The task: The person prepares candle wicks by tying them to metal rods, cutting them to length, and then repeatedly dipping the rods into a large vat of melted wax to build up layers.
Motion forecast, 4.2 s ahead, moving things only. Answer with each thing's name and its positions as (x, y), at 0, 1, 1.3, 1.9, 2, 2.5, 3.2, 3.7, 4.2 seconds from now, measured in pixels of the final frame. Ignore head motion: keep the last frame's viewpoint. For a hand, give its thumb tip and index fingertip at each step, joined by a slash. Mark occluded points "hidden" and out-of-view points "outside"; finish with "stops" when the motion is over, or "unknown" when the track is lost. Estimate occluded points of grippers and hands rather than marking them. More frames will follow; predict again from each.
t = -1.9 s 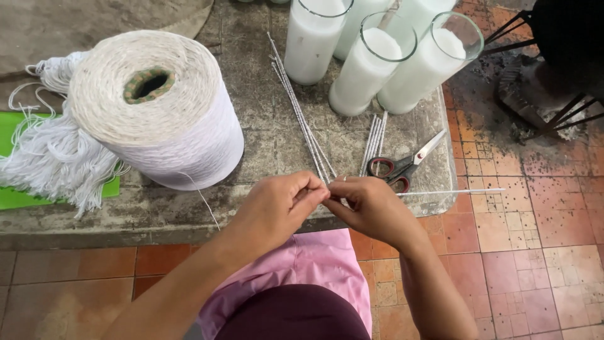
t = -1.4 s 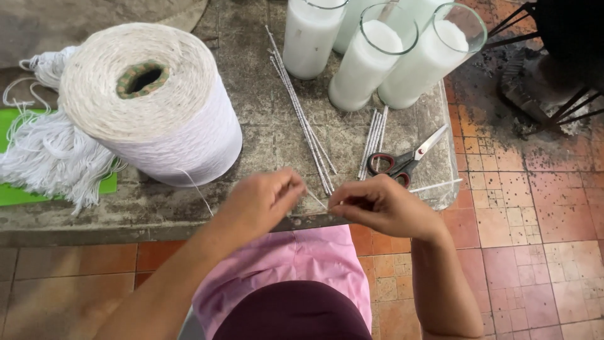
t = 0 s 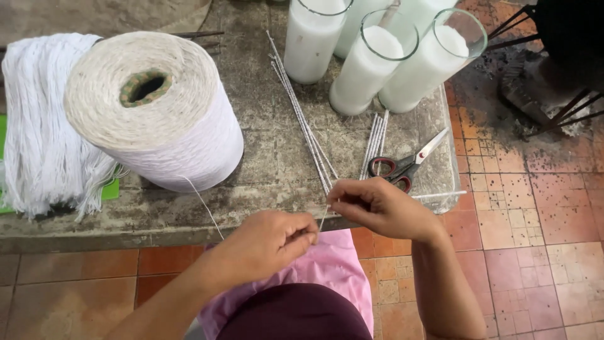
string-wrapped metal rod: (406, 197) (403, 198) (387, 200) (390, 196) (387, 200) (395, 196) (392, 198) (393, 202) (388, 203)
left hand: (316, 241)/(313, 249) (308, 216)/(308, 226) (297, 207)/(297, 208) (298, 231)/(296, 232) (297, 197)/(294, 203) (304, 228)/(304, 235) (305, 222)/(302, 230) (303, 236)/(306, 246) (297, 213)/(301, 209)
right hand: (331, 208)/(334, 215) (324, 212)/(320, 215) (316, 222)/(312, 226) (320, 221)/(312, 223) (315, 222)/(307, 223) (321, 209)/(316, 214) (319, 210)/(312, 214) (324, 224)/(320, 228) (320, 224)/(310, 227)

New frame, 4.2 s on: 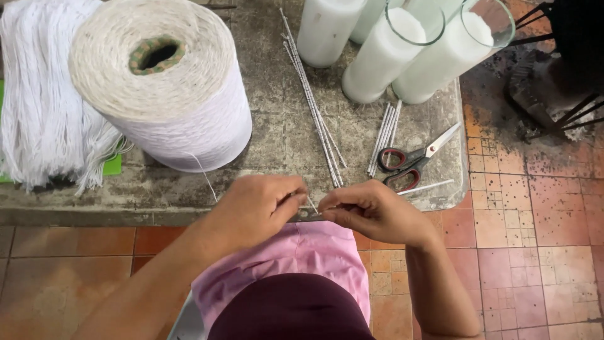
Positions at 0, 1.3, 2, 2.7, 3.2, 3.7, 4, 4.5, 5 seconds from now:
red and black scissors: (420, 156) (420, 156) (420, 156) (420, 156) (420, 156) (420, 156) (420, 156) (428, 153) (452, 170)
string-wrapped metal rod: (394, 195) (407, 194) (415, 204) (383, 203) (359, 191) (369, 227) (396, 218) (489, 240) (446, 202)
left hand: (301, 202)/(305, 198) (321, 184)/(312, 190) (333, 208)/(311, 208) (323, 184)/(319, 177) (313, 186)/(309, 193) (328, 180)/(339, 195) (395, 221)/(395, 223) (403, 172)/(410, 164) (441, 179)/(438, 168)
right hand: (325, 213)/(314, 216) (315, 223)/(327, 226) (323, 203)/(340, 218) (317, 177)/(321, 170) (324, 183)/(325, 177) (355, 182)/(341, 181) (377, 191)/(369, 186) (418, 236)/(413, 225) (448, 206)/(445, 204)

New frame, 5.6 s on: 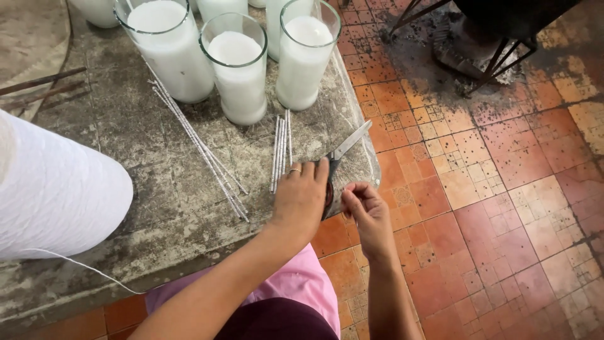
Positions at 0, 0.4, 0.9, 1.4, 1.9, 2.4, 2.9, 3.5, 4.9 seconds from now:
red and black scissors: (335, 159) (315, 213) (342, 258) (349, 218) (346, 218) (337, 230) (326, 217) (230, 211) (169, 188)
string-wrapped metal rod: (346, 193) (369, 197) (373, 212) (357, 228) (358, 240) (364, 207) (401, 240) (301, 245) hidden
bunch of long string-wrapped rods: (198, 144) (198, 144) (198, 144) (198, 144) (198, 144) (198, 144) (198, 144) (198, 144) (180, 133)
left hand: (317, 187)/(324, 159) (315, 247)/(314, 175) (340, 292)/(345, 265) (336, 253)/(353, 235) (345, 248)/(343, 240) (331, 268)/(341, 225) (274, 250)/(303, 207) (253, 235)/(249, 218) (185, 218)/(167, 216)
right hand: (347, 193)/(347, 192) (373, 193)/(372, 189) (377, 190)/(379, 188) (367, 195)/(368, 198) (368, 197)/(365, 196) (363, 196)/(361, 197) (356, 208)/(358, 204) (285, 172)/(292, 165) (221, 181)/(231, 173)

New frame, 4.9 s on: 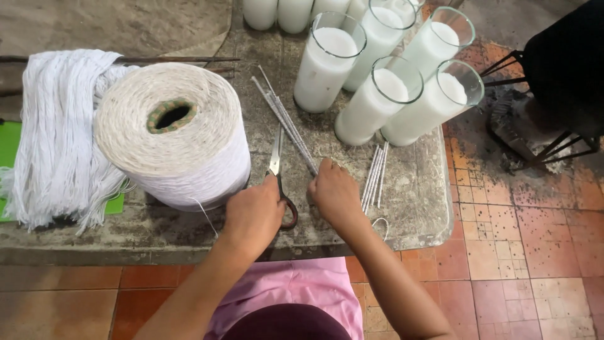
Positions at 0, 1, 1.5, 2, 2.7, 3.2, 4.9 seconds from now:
bunch of long string-wrapped rods: (291, 130) (380, 104) outside outside outside outside outside
string-wrapped metal rod: hidden hidden hidden outside outside outside (574, 102)
left hand: (285, 205)/(271, 199) (356, 165)/(350, 157) (476, 56)/(468, 84) outside outside outside (564, 102)/(561, 105)
right hand: (316, 182)/(324, 178) (322, 183)/(312, 175) (421, 120)/(394, 114) outside outside outside outside

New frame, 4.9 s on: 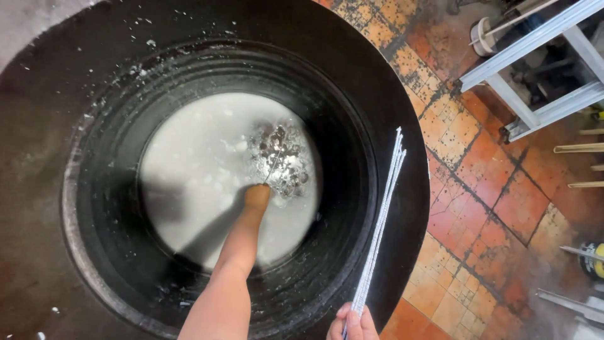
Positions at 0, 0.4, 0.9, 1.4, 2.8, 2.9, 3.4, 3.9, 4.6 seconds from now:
bunch of long string-wrapped rods: (379, 227) (404, 207) (379, 191) (424, 130) (415, 197) (411, 195) (413, 189) (409, 189) (407, 259)
string-wrapped metal rod: (273, 170) (277, 164) (300, 214) (343, 309) (271, 154) (272, 153) (275, 155) (279, 149) (97, 193)
left hand: (261, 192)/(263, 192) (275, 169)/(275, 173) (318, 269)/(313, 270) (367, 267)/(364, 248) (256, 184)/(260, 185) (260, 181)/(263, 181) (266, 179)/(268, 180) (263, 182)/(265, 182) (71, 262)/(83, 262)
right hand: (349, 315)/(338, 317) (374, 289)/(360, 289) (361, 277)/(351, 271) (355, 244)/(360, 239) (349, 273)/(334, 264) (347, 271)/(330, 265) (344, 275)/(328, 269) (344, 270)/(329, 266) outside

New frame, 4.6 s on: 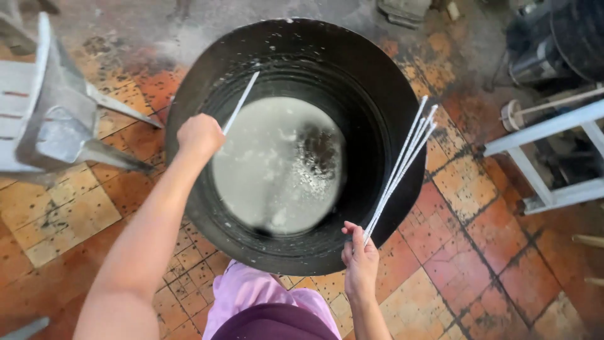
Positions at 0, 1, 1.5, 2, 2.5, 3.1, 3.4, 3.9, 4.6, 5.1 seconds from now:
bunch of long string-wrapped rods: (400, 170) (237, 104) (209, 109) (198, 99) (189, 86) (319, 66) (389, 95) (419, 114) (420, 122) (422, 120)
string-wrapped metal rod: (240, 104) (163, 139) (163, 139) (163, 139) (163, 139) hidden hidden hidden hidden hidden
string-wrapped metal rod: hidden hidden hidden hidden hidden (297, 93) (356, 117) (377, 133) (378, 144) (371, 146)
left hand: (213, 136)/(215, 141) (164, 186)/(166, 187) (154, 184)/(157, 182) (159, 147)/(163, 129) (147, 179)/(157, 176) (259, 241)/(252, 244) (258, 175)/(277, 181) (287, 203)/(288, 200) (296, 214)/(296, 219) (284, 209)/(286, 213)
right hand: (359, 227)/(344, 223) (227, 167)/(219, 169) (202, 164)/(190, 169) (190, 157)/(179, 155) (172, 150)/(182, 151) (281, 120)/(274, 121) (340, 140)/(332, 136) (349, 154)/(348, 150) (354, 162)/(348, 162) (347, 160)/(347, 161)

